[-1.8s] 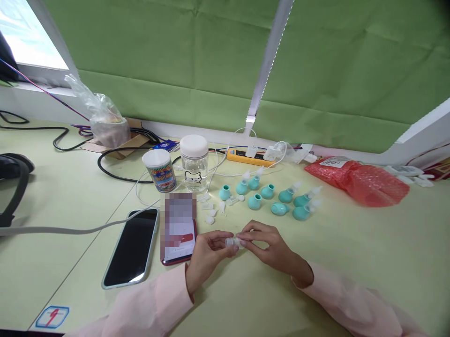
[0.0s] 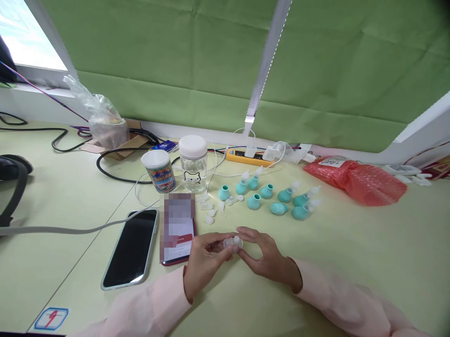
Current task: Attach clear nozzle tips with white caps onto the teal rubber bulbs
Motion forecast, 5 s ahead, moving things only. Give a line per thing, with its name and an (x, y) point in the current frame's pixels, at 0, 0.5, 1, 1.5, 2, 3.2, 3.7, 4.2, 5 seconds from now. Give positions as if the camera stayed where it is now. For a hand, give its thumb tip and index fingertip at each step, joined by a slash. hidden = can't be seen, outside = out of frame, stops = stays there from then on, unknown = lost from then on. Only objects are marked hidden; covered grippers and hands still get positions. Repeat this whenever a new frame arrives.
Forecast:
teal rubber bulb: (254, 202) (254, 202) (253, 201) (247, 231) (243, 239) (222, 248) (212, 256) (215, 249) (213, 245)
clear nozzle tube with cap: (233, 242) (230, 238) (227, 234) (224, 229) (226, 233) (219, 230) (216, 229) (225, 233) (223, 235)
white pointed nozzle tip: (230, 201) (230, 201) (230, 201) (230, 201) (230, 201) (230, 201) (231, 212) (233, 226) (231, 229)
left hand: (239, 246)/(237, 238) (232, 237)/(235, 230) (232, 235)/(226, 228) (224, 225)/(224, 231) (227, 229)/(229, 244) (218, 236)/(205, 226) (223, 232)/(218, 225) (229, 235)/(231, 224) (228, 239)/(231, 228)
right hand: (240, 249)/(235, 236) (249, 221)/(253, 196) (252, 207)/(251, 189) (241, 235)/(233, 223) (244, 236)/(234, 230) (238, 220)/(234, 206) (225, 207)/(225, 213) (237, 226)/(233, 221) (236, 235)/(232, 225)

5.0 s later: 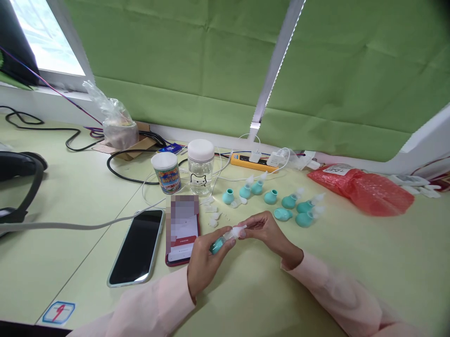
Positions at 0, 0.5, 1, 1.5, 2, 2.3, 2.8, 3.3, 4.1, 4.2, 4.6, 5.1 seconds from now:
teal rubber bulb: (218, 246) (226, 250) (252, 212) (261, 201) stops
clear nozzle tube with cap: (229, 237) (235, 241) (265, 204) (265, 194) stops
clear nozzle tube with cap: (243, 200) (243, 200) (243, 200) (243, 200) (243, 200) (241, 205) (238, 214) (234, 224) (234, 238) (234, 238) (230, 233) (228, 229)
white pointed nozzle tip: (237, 231) (241, 237) (271, 199) (269, 190) stops
left hand: (234, 241)/(236, 230) (236, 248)/(239, 233) (238, 256)/(242, 237) (240, 260)/(238, 261) (239, 262)/(237, 263) (239, 261)/(237, 263) (238, 259)/(235, 262) (230, 240)/(227, 227) (234, 239)/(234, 233) (234, 238)/(234, 233) (231, 236)/(225, 228) (229, 234)/(223, 224)
right hand: (241, 238)/(237, 227) (244, 245)/(240, 237) (274, 198)/(273, 197) (268, 189)/(270, 182) (219, 219)/(215, 216) (234, 211)/(227, 212) (244, 209)/(236, 209) (235, 226)/(233, 220) (231, 221)/(227, 222) (231, 221)/(227, 223) (234, 226)/(231, 222) (235, 230)/(231, 224)

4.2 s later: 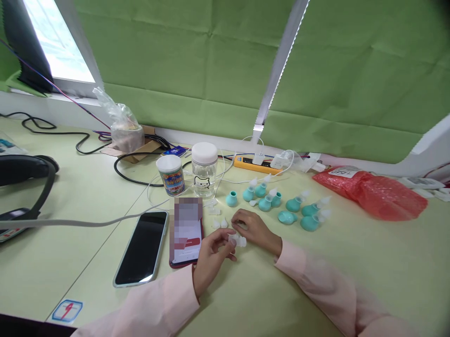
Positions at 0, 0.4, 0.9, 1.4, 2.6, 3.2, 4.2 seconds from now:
teal rubber bulb: (231, 199) (231, 199) (231, 199) (231, 199) (231, 199) (231, 199) (252, 222)
clear nozzle tube with cap: (238, 241) (234, 236) (231, 231) (231, 234) (234, 237) (234, 236) (230, 229)
left hand: (237, 242)/(237, 236) (235, 239)/(229, 230) (232, 237)/(227, 227) (234, 239)/(229, 230) (236, 244)/(233, 231) (234, 242)/(231, 230) (230, 233)/(228, 226)
right hand: (234, 224)/(231, 226) (238, 229)/(235, 225) (238, 233)/(235, 227) (237, 235)/(236, 227) (233, 234)/(226, 235) (235, 233)/(228, 235) (252, 231)/(244, 218)

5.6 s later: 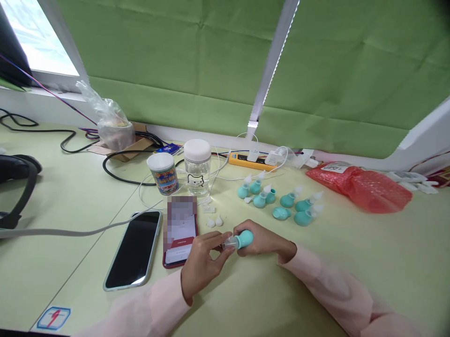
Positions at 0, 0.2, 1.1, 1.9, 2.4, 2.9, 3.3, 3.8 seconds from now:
teal rubber bulb: (245, 239) (244, 239) (214, 257) (216, 250) (219, 253) (224, 258) (220, 254) (218, 240)
clear nozzle tube with cap: (231, 242) (232, 244) (222, 242) (229, 238) (231, 245) (233, 249) (229, 244) (230, 226)
white pointed nozzle tip: (219, 222) (219, 222) (217, 221) (237, 229) (238, 240) (239, 245) (235, 238) (235, 219)
left hand: (234, 247)/(237, 236) (235, 248)/(242, 238) (228, 249)/(223, 245) (233, 245)/(233, 239) (235, 248)/(237, 243) (234, 252)/(236, 241) (231, 250)/(233, 237) (229, 242)/(224, 219)
right hand: (241, 254)/(238, 247) (241, 255)/(238, 247) (213, 218)/(214, 213) (243, 231)/(241, 223) (243, 245)/(236, 239) (245, 250)/(238, 244) (240, 244)/(234, 236) (235, 218)/(234, 211)

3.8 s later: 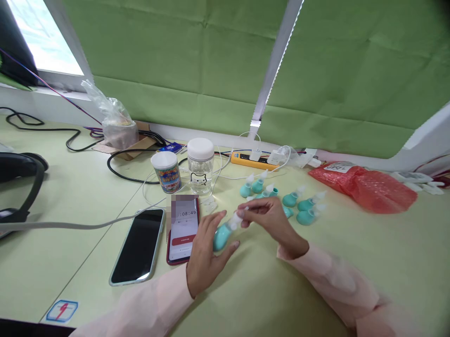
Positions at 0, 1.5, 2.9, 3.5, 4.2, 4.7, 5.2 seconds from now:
teal rubber bulb: (221, 238) (233, 194) stops
clear nozzle tube with cap: (233, 224) (236, 187) stops
clear nozzle tube with cap: (212, 207) (236, 216) (229, 231) (229, 233) (226, 230) (224, 232) (232, 232)
white pointed nozzle tip: (238, 217) (238, 182) stops
left hand: (232, 240)/(227, 217) (215, 237)/(221, 239) (235, 237)/(230, 229) (235, 236)/(231, 231) (232, 235)/(229, 231) (231, 236)/(228, 230) (233, 238)/(233, 227)
right hand: (238, 216)/(237, 209) (234, 218)/(231, 214) (239, 231)/(230, 229) (236, 234)/(226, 227) (236, 235)/(225, 225) (234, 241)/(224, 228) (236, 231)/(227, 223)

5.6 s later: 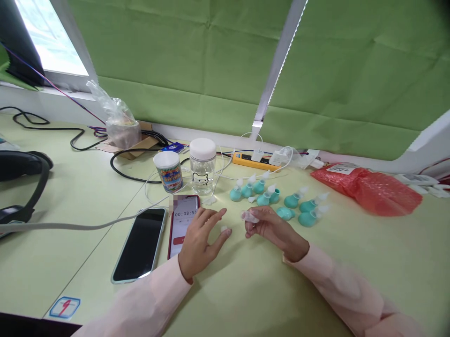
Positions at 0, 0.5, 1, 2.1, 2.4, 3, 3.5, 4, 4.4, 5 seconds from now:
teal rubber bulb: (285, 213) (285, 213) (285, 213) (257, 234) (255, 241) (251, 241) (249, 246) (203, 236) (206, 242) (206, 242)
clear nozzle tube with cap: (250, 217) (248, 218) (239, 236) (230, 233) (232, 235) (232, 238) (234, 243) (196, 215) (204, 220) (199, 219)
clear nozzle tube with cap: (210, 199) (210, 199) (210, 199) (210, 199) (210, 199) (210, 199) (210, 199) (210, 199) (210, 199) (225, 222)
left hand: (229, 231)/(231, 214) (224, 231)/(229, 221) (237, 243)/(237, 234) (235, 238)/(233, 231) (237, 239)/(235, 234) (240, 244)/(242, 239) (241, 252)/(244, 243) (195, 209)/(205, 213) (204, 215)/(213, 217) (217, 218)/(213, 221)
right hand: (248, 214)/(246, 225) (245, 229)/(243, 217) (244, 231)/(242, 228) (258, 246)/(250, 228) (251, 242)/(245, 235) (240, 251)/(240, 238) (242, 268)/(239, 253) (242, 223)/(239, 214) (213, 207)/(207, 201) (227, 224)/(221, 218)

